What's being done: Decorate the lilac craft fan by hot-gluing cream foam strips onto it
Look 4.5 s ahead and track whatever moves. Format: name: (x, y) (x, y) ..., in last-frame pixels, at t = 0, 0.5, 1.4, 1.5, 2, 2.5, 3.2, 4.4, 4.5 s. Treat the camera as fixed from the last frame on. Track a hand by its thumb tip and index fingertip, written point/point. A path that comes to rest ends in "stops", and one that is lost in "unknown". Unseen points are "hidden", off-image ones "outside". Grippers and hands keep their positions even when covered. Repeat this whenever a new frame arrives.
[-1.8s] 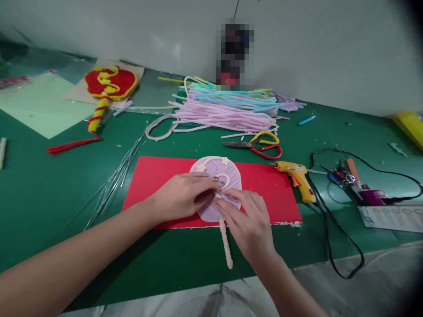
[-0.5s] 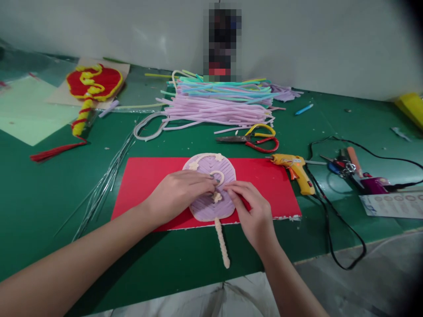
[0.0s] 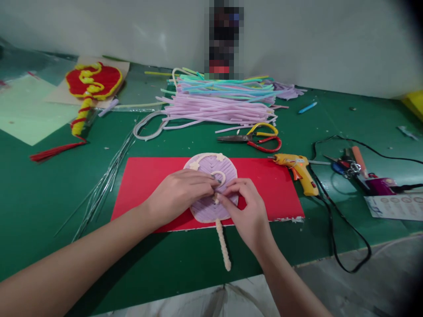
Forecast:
left hand: (211, 194)/(213, 198) (211, 195)/(212, 196) (199, 213)/(220, 203) (200, 213)/(219, 204) (201, 212)/(218, 202) (201, 211)/(218, 202) (201, 212)/(218, 202) stops
right hand: (222, 194)/(226, 197) (222, 194)/(225, 198) (227, 190)/(225, 193) (235, 191)/(229, 192) (228, 191)/(220, 193) (229, 189)/(221, 195) (229, 190)/(220, 196) (234, 205)/(219, 200) (237, 206)/(219, 201)

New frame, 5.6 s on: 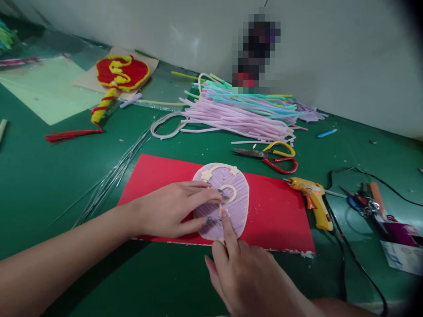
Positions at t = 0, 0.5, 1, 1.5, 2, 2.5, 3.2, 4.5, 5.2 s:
yellow hot glue gun: (313, 195) (313, 195) (313, 195) (313, 195) (313, 195) (312, 194) (332, 178) (264, 166) (256, 170)
left hand: (207, 220)/(223, 204) (208, 217)/(225, 202) (206, 218)/(225, 201) (207, 217)/(226, 201) (208, 214)/(225, 202) (214, 198)/(226, 186) (208, 188)/(201, 181) (213, 183)/(208, 177) (212, 187)/(210, 189)
right hand: (216, 261)/(221, 251) (228, 267)/(210, 252) unknown

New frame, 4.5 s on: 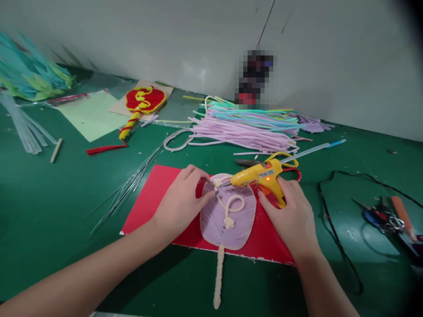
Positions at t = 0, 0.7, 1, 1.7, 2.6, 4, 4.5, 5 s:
yellow hot glue gun: (264, 175) (257, 179) stops
left hand: (214, 190)/(211, 185) (214, 194)/(212, 197) stops

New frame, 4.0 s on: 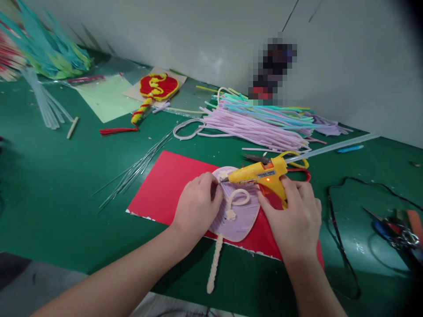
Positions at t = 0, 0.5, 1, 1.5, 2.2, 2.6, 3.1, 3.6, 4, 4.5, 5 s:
yellow hot glue gun: (266, 175) (267, 175) (266, 175) (273, 175) (287, 169) (297, 167) (294, 175) stops
left hand: (218, 186)/(217, 189) (218, 187)/(217, 189) (217, 187)/(217, 189) (219, 188)/(219, 189) (218, 187)/(221, 186) (218, 186)/(221, 185) (218, 186)/(223, 185) (214, 177)/(219, 178) (218, 173)/(230, 169) stops
right hand: (265, 191)/(276, 177) (273, 192)/(274, 179) (273, 192)/(272, 178) (280, 193)/(278, 178) (288, 189)/(293, 174) (288, 181)/(298, 178) (241, 190)/(240, 186) (226, 191)/(225, 194) stops

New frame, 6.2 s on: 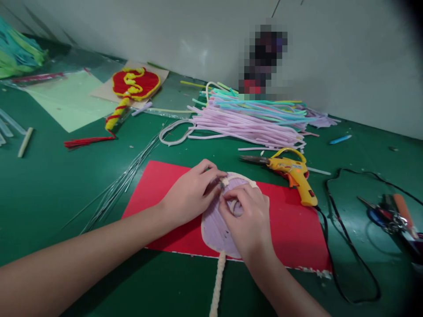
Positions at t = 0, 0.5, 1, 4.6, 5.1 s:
lilac craft fan with cream trim and handle: (228, 215) (228, 216) (225, 215) (218, 214) (218, 216)

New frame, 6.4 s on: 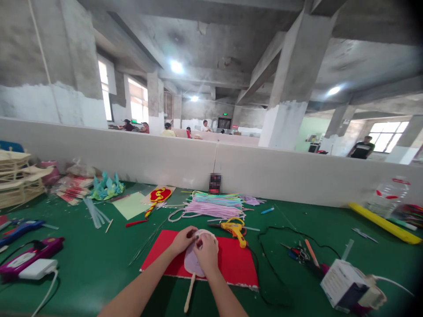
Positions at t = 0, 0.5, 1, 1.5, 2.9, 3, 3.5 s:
lilac craft fan with cream trim and handle: (198, 254) (199, 245) (201, 244) (200, 243) (200, 246) (201, 245) (196, 253)
right hand: (199, 244)/(197, 246) (213, 228)/(210, 229) (209, 231)/(207, 235) (208, 232)/(206, 236) (211, 230)/(209, 235) (215, 228)/(212, 234) (238, 229)/(240, 234)

